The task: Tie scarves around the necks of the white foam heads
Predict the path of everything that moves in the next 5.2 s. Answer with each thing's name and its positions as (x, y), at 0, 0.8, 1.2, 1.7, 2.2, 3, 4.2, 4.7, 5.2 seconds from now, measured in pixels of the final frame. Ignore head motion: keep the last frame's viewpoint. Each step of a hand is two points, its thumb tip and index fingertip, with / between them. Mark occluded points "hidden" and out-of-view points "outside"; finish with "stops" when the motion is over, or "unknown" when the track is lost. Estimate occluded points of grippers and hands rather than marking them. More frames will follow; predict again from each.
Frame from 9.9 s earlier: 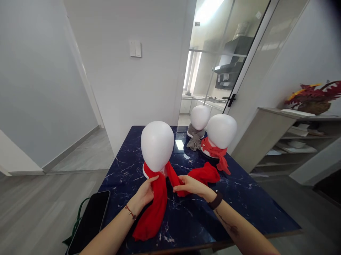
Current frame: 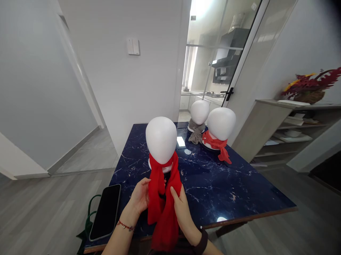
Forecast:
bright red scarf: (161, 193) (161, 192) (163, 192) (169, 189) (171, 190) (171, 186) (168, 184) (172, 187) (171, 186)
left hand: (154, 180)/(163, 178) (159, 180)/(167, 180) (159, 179)/(166, 178) (170, 178)/(178, 177) (168, 193)/(177, 189) (163, 193)/(167, 184) (168, 192)/(167, 180) (165, 188)/(161, 176) (170, 175)/(171, 177)
right hand: (173, 186)/(174, 176) (162, 203)/(160, 200) (172, 173)/(177, 158) (169, 159)/(168, 152) (169, 166)/(168, 152) (175, 184)/(172, 182) (169, 219)/(175, 189) (169, 210)/(167, 211) (176, 208)/(175, 210)

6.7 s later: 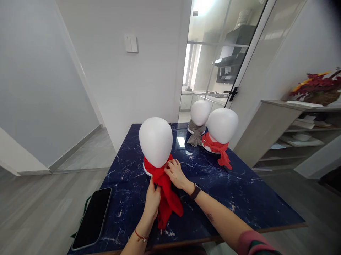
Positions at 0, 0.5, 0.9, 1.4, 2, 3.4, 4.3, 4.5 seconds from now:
white foam head: (156, 142) (156, 142) (156, 142) (156, 142) (156, 142) (158, 138) (275, 147) (266, 150)
bright red scarf: (163, 181) (162, 175) (163, 173) (162, 167) (159, 183) (162, 179) (281, 195) (271, 189)
left hand: (162, 183)/(159, 173) (163, 182)/(158, 173) (155, 184)/(153, 180) (130, 185)/(129, 184) (154, 184)/(156, 183) (147, 162)/(148, 158) (204, 204)/(201, 188) (183, 202)/(182, 190)
right hand: (165, 169)/(165, 175) (162, 180)/(168, 175) (168, 172)/(169, 170) (174, 159)/(172, 159) (166, 183)/(161, 180) (171, 164)/(171, 161) (284, 184)/(279, 179) (274, 184)/(271, 181)

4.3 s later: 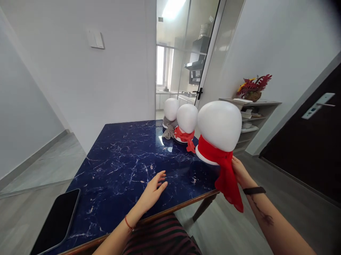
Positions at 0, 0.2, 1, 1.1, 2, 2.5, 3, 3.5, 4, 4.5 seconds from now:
white foam head: (218, 130) (216, 134) (213, 137) stops
bright red scarf: (224, 164) (221, 163) (216, 164) stops
left hand: (169, 181)/(169, 170) (154, 185)/(154, 176) (147, 191)/(149, 185) (147, 191)/(149, 185) (130, 157)/(132, 155) (134, 161)/(136, 161) (134, 161)/(135, 162) stops
right hand: (224, 156)/(222, 154) (222, 158)/(220, 157) (218, 157)/(215, 156) (218, 156)/(215, 156) (137, 159)/(136, 158) (138, 162)/(135, 162) stops

